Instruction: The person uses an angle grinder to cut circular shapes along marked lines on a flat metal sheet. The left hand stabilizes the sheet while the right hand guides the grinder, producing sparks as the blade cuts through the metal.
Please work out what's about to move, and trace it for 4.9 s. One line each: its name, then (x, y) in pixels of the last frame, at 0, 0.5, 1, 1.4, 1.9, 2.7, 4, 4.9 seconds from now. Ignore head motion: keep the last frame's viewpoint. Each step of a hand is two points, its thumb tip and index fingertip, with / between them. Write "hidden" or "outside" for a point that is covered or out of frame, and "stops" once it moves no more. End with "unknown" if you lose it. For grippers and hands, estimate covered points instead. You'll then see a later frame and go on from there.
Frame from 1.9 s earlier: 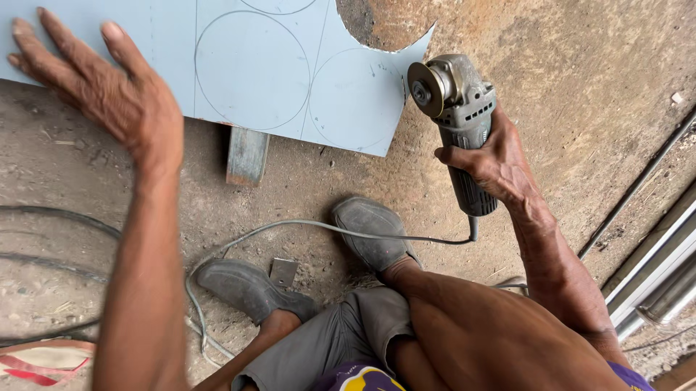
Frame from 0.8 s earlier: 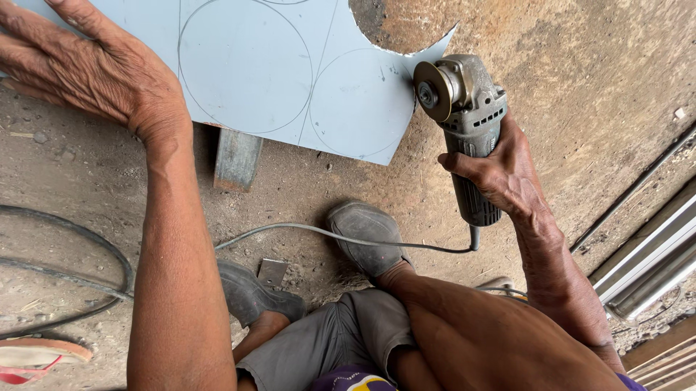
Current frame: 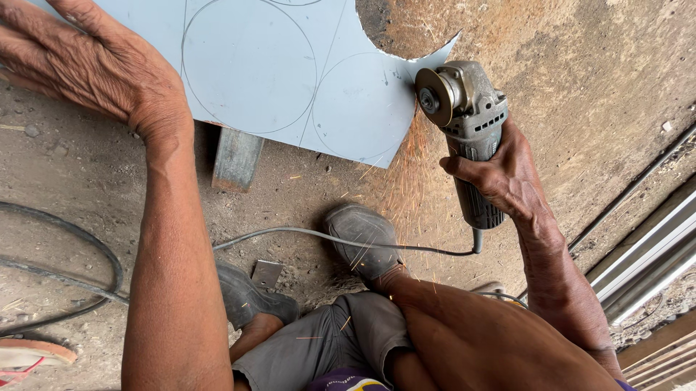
grey angle grinder: (473, 138) (486, 139) (486, 135) (485, 133) (484, 131) (491, 129) (483, 126) (487, 124)
left hand: (72, 11)/outside (88, 21)/(10, 11) (96, 28)/(19, 23) (91, 20)/(7, 10) (82, 14)/(1, 3) (89, 23)/(12, 14) (64, 11)/outside (64, 12)/outside
right hand: (446, 168)/(476, 120) (456, 166)/(491, 110) (458, 167)/(488, 112) (457, 166)/(487, 109) (457, 164)/(484, 105) (462, 163)/(491, 105) (457, 162)/(484, 100) (461, 159)/(490, 92)

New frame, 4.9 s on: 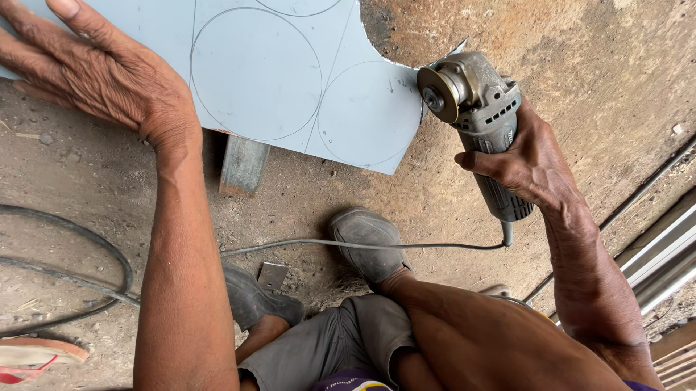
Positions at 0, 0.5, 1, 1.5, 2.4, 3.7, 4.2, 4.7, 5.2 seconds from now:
grey angle grinder: (486, 130) (486, 128) (478, 128) (481, 130) (487, 127) (498, 126) (531, 134) (482, 149) (485, 141)
left hand: (78, 22)/outside (75, 22)/outside (62, 22)/outside (59, 26)/outside (70, 26)/outside (70, 32)/outside (50, 49)/outside (39, 57)/outside (51, 48)/outside
right hand: (461, 165)/(490, 99) (460, 164)/(487, 97) (456, 160)/(479, 99) (458, 164)/(482, 98) (463, 161)/(487, 95) (473, 162)/(502, 98) (494, 166)/(508, 127) (461, 180)/(485, 116) (461, 177)/(489, 112)

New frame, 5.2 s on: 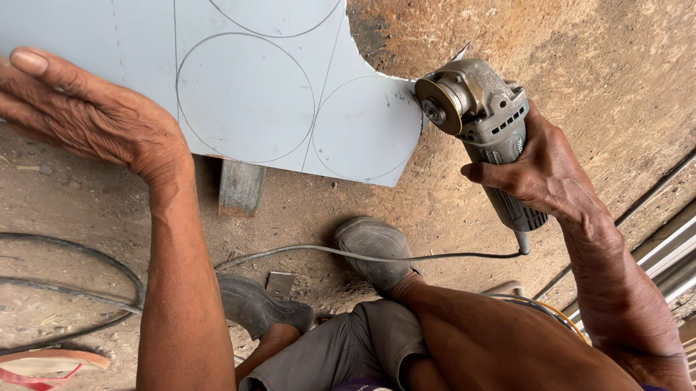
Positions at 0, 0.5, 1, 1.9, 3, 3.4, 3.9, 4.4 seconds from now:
grey angle grinder: (493, 140) (503, 136) (509, 129) (515, 120) (514, 118) (514, 116) (500, 117) (499, 116)
left hand: (48, 75)/outside (63, 65)/(14, 34) (76, 62)/(17, 35) (90, 67)/(46, 41) (76, 63)/(30, 32) (79, 62)/(23, 34) (54, 63)/outside (54, 62)/outside
right hand: (468, 179)/(497, 108) (473, 171)/(502, 104) (480, 168)/(506, 100) (485, 162)/(513, 89) (486, 157)/(512, 83) (485, 156)/(513, 86) (479, 152)/(497, 82) (479, 152)/(502, 82)

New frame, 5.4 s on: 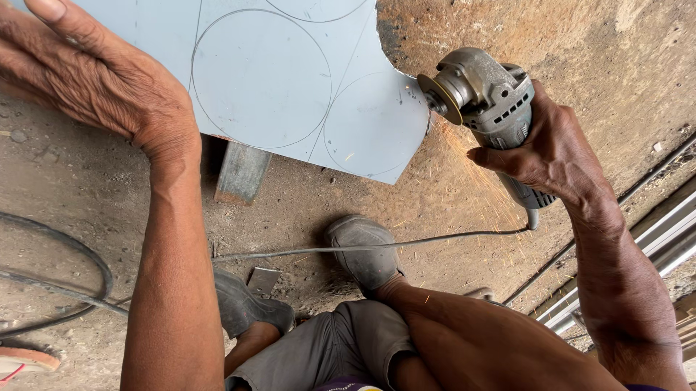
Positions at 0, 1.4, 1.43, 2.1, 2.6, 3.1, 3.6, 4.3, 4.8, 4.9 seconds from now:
grey angle grinder: (501, 125) (508, 123) (507, 123) (512, 122) (512, 118) (505, 117) (503, 112) (507, 107) stops
left hand: (60, 24)/outside (85, 29)/(5, 9) (85, 29)/(6, 10) (96, 30)/(20, 14) (98, 32)/(22, 17) (72, 23)/outside (68, 25)/outside (76, 23)/outside (79, 21)/outside (79, 20)/outside
right hand: (474, 159)/(486, 109) (478, 159)/(511, 89) (478, 159)/(511, 89) (483, 161)/(509, 86) (485, 155)/(512, 84) (483, 154)/(507, 80) (485, 150)/(505, 87) (488, 145)/(512, 82) (485, 142)/(507, 72) (488, 143)/(509, 72)

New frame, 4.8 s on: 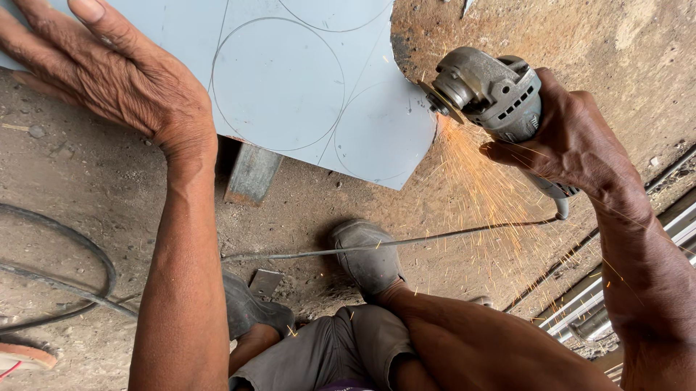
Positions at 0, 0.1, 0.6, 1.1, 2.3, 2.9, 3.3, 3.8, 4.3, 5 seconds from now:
grey angle grinder: (509, 116) (510, 116) (521, 108) (526, 104) (532, 114) (518, 104) (509, 149) (480, 175) (470, 192) (505, 108)
left hand: (98, 25)/outside (98, 24)/outside (128, 40)/(56, 29) (127, 34)/(55, 24) (109, 21)/outside (131, 47)/(63, 32) (97, 23)/(17, 4) (76, 14)/outside (85, 7)/outside (116, 22)/(40, 9)
right hand: (487, 152)/(509, 84) (490, 153)/(511, 85) (498, 146)/(518, 73) (502, 145)/(520, 68) (504, 142)/(530, 76) (502, 140)/(526, 74) (483, 169)/(518, 110) (455, 192)/(494, 149) (443, 210)/(481, 172) (488, 140)/(523, 94)

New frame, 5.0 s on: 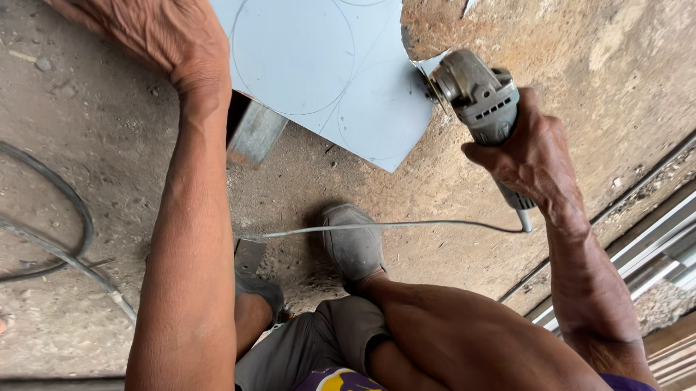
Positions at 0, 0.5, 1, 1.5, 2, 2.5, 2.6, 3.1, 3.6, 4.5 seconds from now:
grey angle grinder: (489, 119) (499, 204) (522, 211) (687, 275) outside outside outside (536, 16) (507, 33) (495, 39)
grey grinder power cord: (337, 227) (337, 227) (337, 227) (337, 227) (337, 227) (361, 234) (369, 249) (393, 218) (345, 216) (345, 216)
right hand: (472, 147)/(505, 109) (474, 225)/(486, 192) (502, 222)/(508, 189) outside (559, 237)/(602, 207) (604, 114)/(641, 70) (622, 73)/(659, 20) (515, 65)/(512, 18) (496, 76)/(501, 5) (481, 80)/(489, 8)

